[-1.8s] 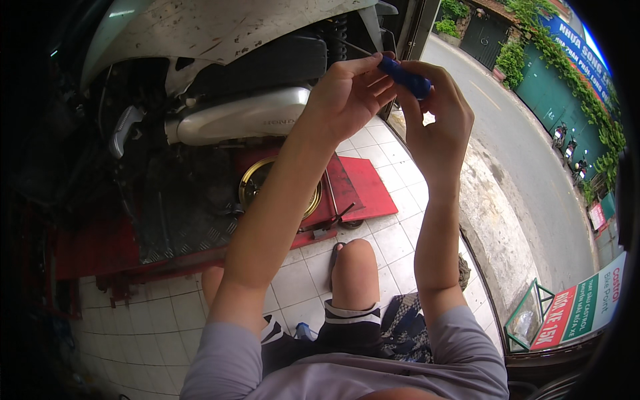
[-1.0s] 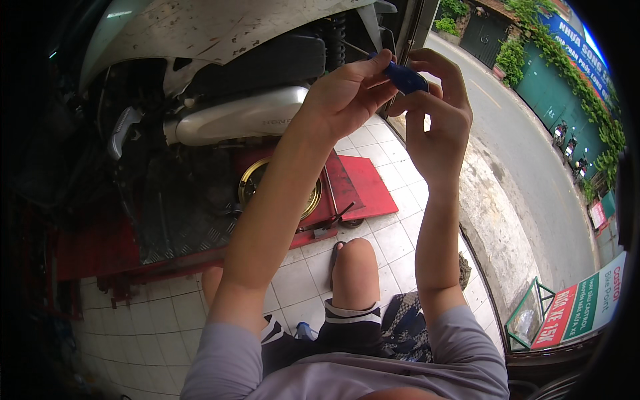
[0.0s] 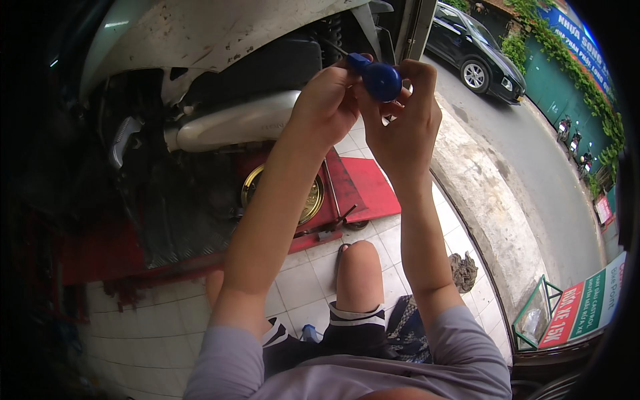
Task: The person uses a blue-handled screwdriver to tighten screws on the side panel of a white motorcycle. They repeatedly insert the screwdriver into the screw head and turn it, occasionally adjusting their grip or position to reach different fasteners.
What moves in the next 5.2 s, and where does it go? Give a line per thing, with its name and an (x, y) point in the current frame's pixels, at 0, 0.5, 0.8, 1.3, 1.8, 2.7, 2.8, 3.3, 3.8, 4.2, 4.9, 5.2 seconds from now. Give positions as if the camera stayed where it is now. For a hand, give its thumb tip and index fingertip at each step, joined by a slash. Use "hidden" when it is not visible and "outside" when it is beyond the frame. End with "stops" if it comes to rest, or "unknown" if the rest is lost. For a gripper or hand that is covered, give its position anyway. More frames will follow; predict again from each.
blue-handled screwdriver: (364, 66) (391, 64) (399, 71) (395, 71) (395, 74) (389, 79) (392, 80) (420, 133) (409, 210) (387, 190) (336, 122) (318, 109)
left hand: (362, 69)/(367, 60) (322, 60)/(304, 36) (318, 53)/(310, 32) (317, 46)/(320, 39) (316, 44)/(317, 36) (318, 40)/(317, 31) (318, 39)/(318, 29) (324, 77)/(325, 72) (263, 204)/(261, 200) (259, 196)/(256, 191) (315, 155)/(300, 105) (284, 121)/(267, 80)
right hand: (365, 86)/(392, 71) (397, 89)/(400, 88) (402, 87)/(407, 106) (406, 74)/(419, 52) (425, 72)/(422, 73) (406, 85)/(414, 75) (408, 79)/(415, 74) (446, 135)/(436, 137) (428, 208)/(417, 207) (399, 202)/(397, 189) (345, 148)/(349, 117) (334, 134)/(320, 106)

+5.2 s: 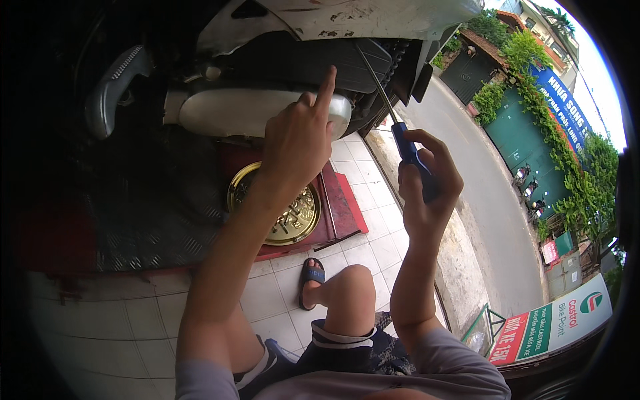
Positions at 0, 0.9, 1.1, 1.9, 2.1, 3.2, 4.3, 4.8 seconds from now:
blue-handled screwdriver: (403, 137) (401, 139) (404, 137) (426, 112) (433, 111) (428, 125) (420, 123) (417, 132)
left hand: (332, 128)/(333, 74) (336, 71)/(328, 42) (337, 75)/(330, 45) (340, 72)/(331, 41) (375, 92)/(361, 75) (425, 98)/(430, 118) (406, 101)/(415, 106) (418, 101)/(417, 109)
right hand: (412, 170)/(409, 136) (406, 167)/(408, 127) (407, 167)/(409, 131) (440, 131)/(438, 109) (443, 124)/(444, 109) (436, 166)/(445, 158) (422, 176)/(446, 151) (414, 180)/(439, 150)

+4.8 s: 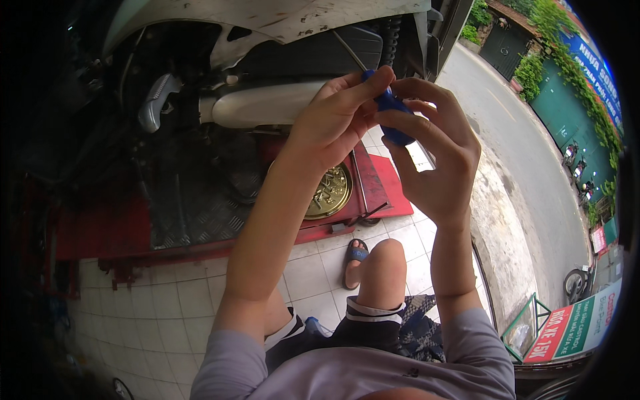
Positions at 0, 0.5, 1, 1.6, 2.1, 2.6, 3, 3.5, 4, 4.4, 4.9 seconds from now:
blue-handled screwdriver: (383, 95) (384, 92) (382, 84) (380, 82) (387, 83) (389, 81) (382, 82) (385, 79) (390, 74) (376, 83) (387, 76)
left hand: (376, 69)/(394, 77) (373, 75)/(393, 84) (372, 75)/(394, 79) (368, 79)/(390, 69) (377, 83)/(394, 69) (378, 78)/(397, 72) (377, 85)/(378, 67) (391, 140)/(418, 108) (402, 126)/(420, 108) (395, 116)/(406, 103) (399, 122)/(411, 118)
right hand: (389, 138)/(389, 104) (404, 142)/(398, 103) (391, 124)/(412, 106) (395, 135)/(413, 105) (402, 133)/(428, 90) (406, 136)/(405, 112) (425, 103)/(391, 125) (403, 96)/(386, 109) (390, 79)/(376, 86) (383, 76)/(358, 72) (396, 75)/(376, 66)

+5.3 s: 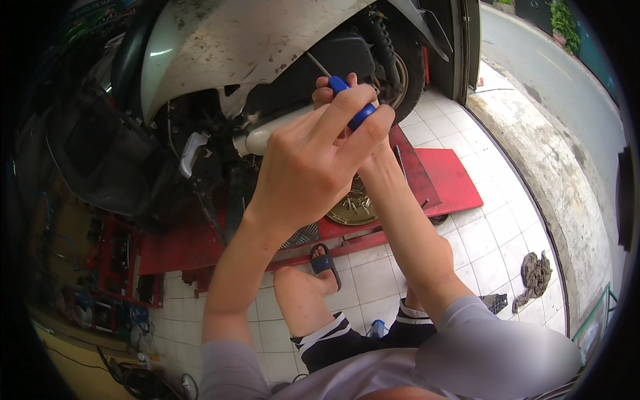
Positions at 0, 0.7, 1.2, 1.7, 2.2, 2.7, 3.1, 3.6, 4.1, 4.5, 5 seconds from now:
blue-handled screwdriver: (338, 86) (340, 89) (339, 117) (339, 120) (317, 108) (314, 106) (315, 111) (305, 109) (309, 109) (322, 110) (305, 102)
left hand: (359, 132)/(361, 116) (329, 129)/(348, 101) (342, 127)/(343, 98) (341, 130)/(334, 104) (333, 133)/(312, 130) (338, 144)/(312, 136) (331, 153)/(317, 142) (329, 150)/(296, 135) (317, 154)/(300, 141) (341, 153)/(323, 146) (324, 138)/(297, 129)
right hand: (349, 79)/(330, 84) (354, 70)/(329, 79) (338, 75)/(316, 77) (322, 77)/(313, 80) (316, 79)/(303, 82) (322, 90)/(287, 89) (326, 88)/(286, 101) (323, 88)/(282, 98) (335, 86)/(295, 98) (341, 80)/(300, 98) (322, 95)/(291, 87)

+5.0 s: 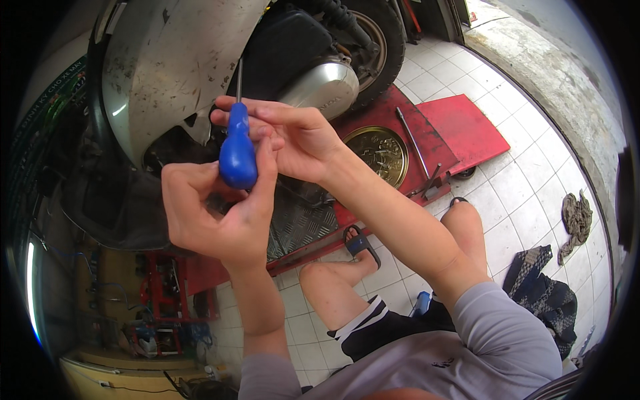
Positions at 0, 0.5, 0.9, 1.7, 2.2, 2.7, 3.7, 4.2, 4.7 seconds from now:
blue-handled screwdriver: (238, 118) (248, 117) (272, 114) (300, 106) (405, 173) (447, 221) (275, 146) (206, 162) (212, 164)
left hand: (268, 149)/(229, 156) (268, 149)/(241, 175) (277, 99)/(266, 94) (287, 57)/(270, 56) (309, 101)/(299, 90) (336, 178)/(333, 177) (249, 156)/(200, 133) (242, 159)/(190, 139) (247, 162)/(191, 140)
right hand: (259, 100)/(228, 104) (270, 83)/(238, 108) (252, 73)/(243, 100) (278, 92)/(271, 99) (375, 157)/(350, 132) (440, 222)/(432, 205) (297, 160)/(263, 147) (220, 182)/(196, 163) (225, 179)/(205, 166)

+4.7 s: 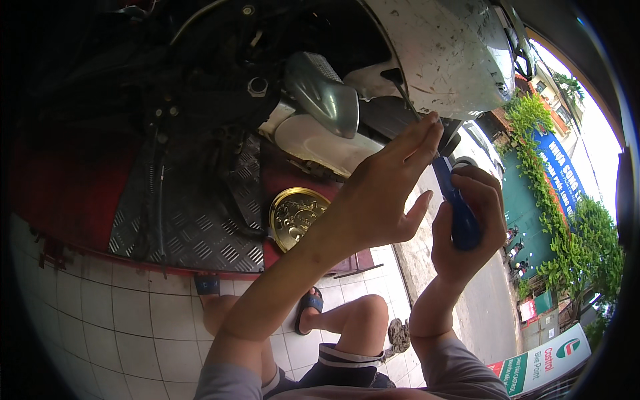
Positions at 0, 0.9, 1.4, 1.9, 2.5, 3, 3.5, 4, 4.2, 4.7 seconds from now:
blue-handled screwdriver: (443, 172) (451, 156) (432, 155) (448, 151) (459, 150) (455, 157) (487, 190) (461, 154) (448, 140) (456, 147)
left hand: (424, 192)/(442, 125) (434, 164)/(422, 135) (430, 141)/(444, 166) (435, 159)/(453, 170) (437, 143)/(461, 149) (435, 115)/(436, 121) (484, 207)/(517, 169) (450, 191)/(462, 182) (442, 178)/(445, 176) (459, 194)/(483, 178)
right hand: (448, 201)/(457, 176) (461, 180)/(468, 178) (411, 202)/(435, 177) (429, 206)/(465, 187) (454, 203)/(496, 194) (456, 204)/(494, 187) (459, 190)/(504, 175) (463, 168)/(437, 126) (445, 147)/(426, 118) (444, 128)/(427, 115)

